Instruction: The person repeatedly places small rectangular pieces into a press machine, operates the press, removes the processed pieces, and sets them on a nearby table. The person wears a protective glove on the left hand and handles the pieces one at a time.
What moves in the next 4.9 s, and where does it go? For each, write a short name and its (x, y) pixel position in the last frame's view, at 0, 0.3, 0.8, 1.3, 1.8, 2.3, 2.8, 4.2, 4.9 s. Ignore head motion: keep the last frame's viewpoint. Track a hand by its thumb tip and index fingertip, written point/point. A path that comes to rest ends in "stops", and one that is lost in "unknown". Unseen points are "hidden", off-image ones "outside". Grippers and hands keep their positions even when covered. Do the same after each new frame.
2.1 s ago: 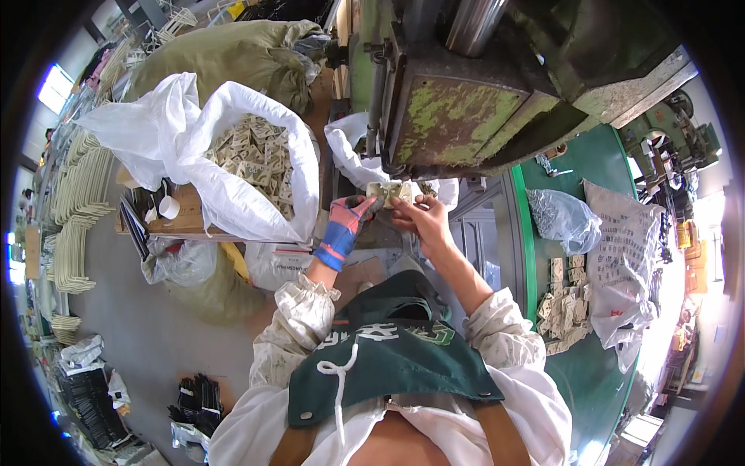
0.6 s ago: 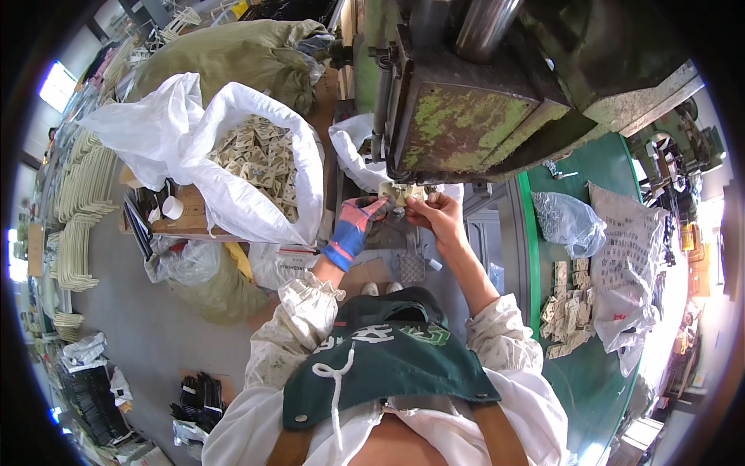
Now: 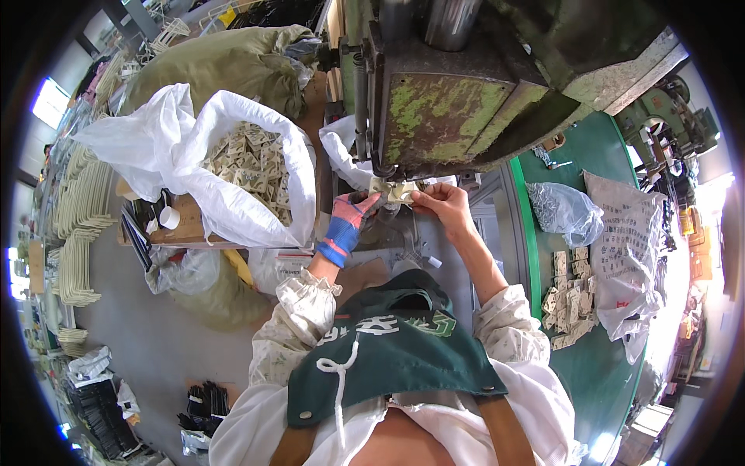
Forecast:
left hand: (379, 194)/(377, 199) (378, 193)/(374, 196) (380, 190)/(385, 191) (382, 199)/(386, 192) (382, 198)/(383, 199) (383, 197)/(381, 197) (289, 187)/(304, 182) (370, 247)/(370, 255) (366, 235)/(368, 242)
right hand: (417, 192)/(423, 195) (417, 192)/(423, 195) (426, 181)/(429, 180) (423, 185)/(425, 186) (421, 188)/(425, 185) (420, 186)/(424, 187) (500, 251)/(502, 249) (409, 187)/(420, 171) (404, 196)/(404, 199)

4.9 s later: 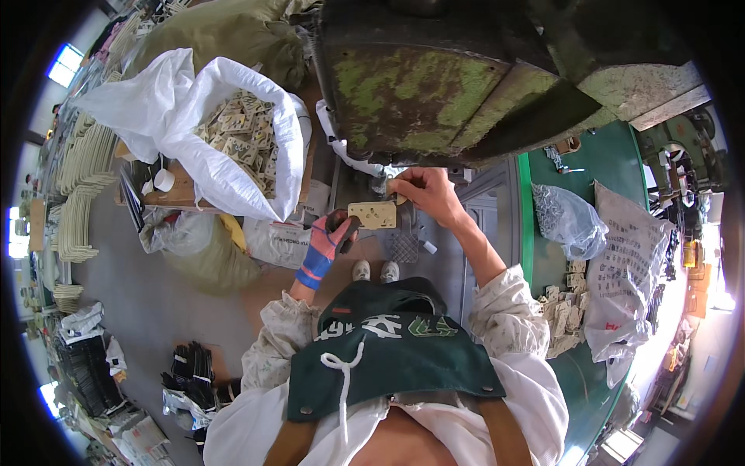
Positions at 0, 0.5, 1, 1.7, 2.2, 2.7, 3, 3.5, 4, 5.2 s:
cream rectangular plate with holes: (372, 214) (365, 209) (389, 176) (401, 175) (397, 177) (390, 181) (384, 183) (397, 175) (401, 183) hidden
left hand: (351, 218)/(353, 224) (342, 209)/(344, 219) (369, 181)/(372, 188) (379, 180)/(381, 185) (372, 175)/(377, 191) (374, 176)/(378, 195) (372, 176)/(376, 193) (375, 174)/(375, 182) (377, 182)/(374, 185) (336, 213)/(338, 216)
right hand: (394, 182)/(395, 185) (388, 173)/(390, 180) (439, 166)/(438, 156) (430, 162)/(431, 160) (417, 163)/(419, 166) (391, 171)/(394, 163) (388, 175)/(391, 166) (403, 165)/(400, 165) (419, 177)/(418, 177) (425, 167)/(428, 154)

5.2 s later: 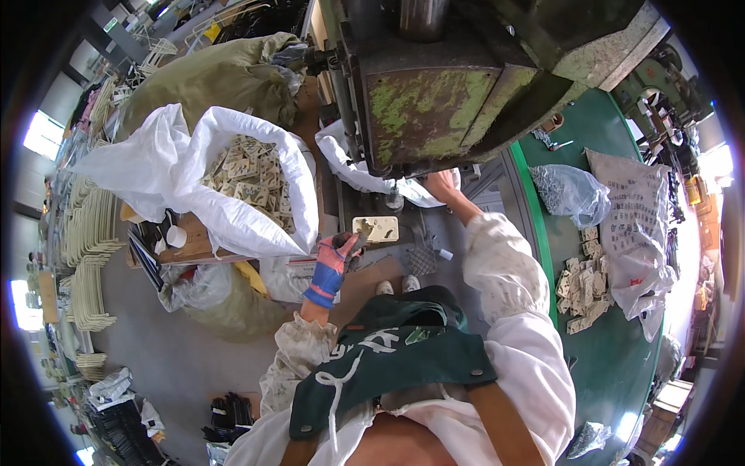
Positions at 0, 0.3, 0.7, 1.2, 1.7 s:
cream rectangular plate with holes: (376, 228) (379, 223) (360, 213) (358, 202) (387, 192)
small brass metal piece: hidden (426, 186) (406, 195) (394, 190) hidden
left hand: (356, 236)/(357, 239) (357, 229)/(360, 232) (341, 226)/(348, 236) (339, 218)/(349, 231) (369, 203)/(373, 211)
right hand: (425, 176)/(425, 163) (428, 181)/(429, 178) (411, 196)/(407, 190) (412, 211)/(401, 196) (426, 181)/(426, 176)

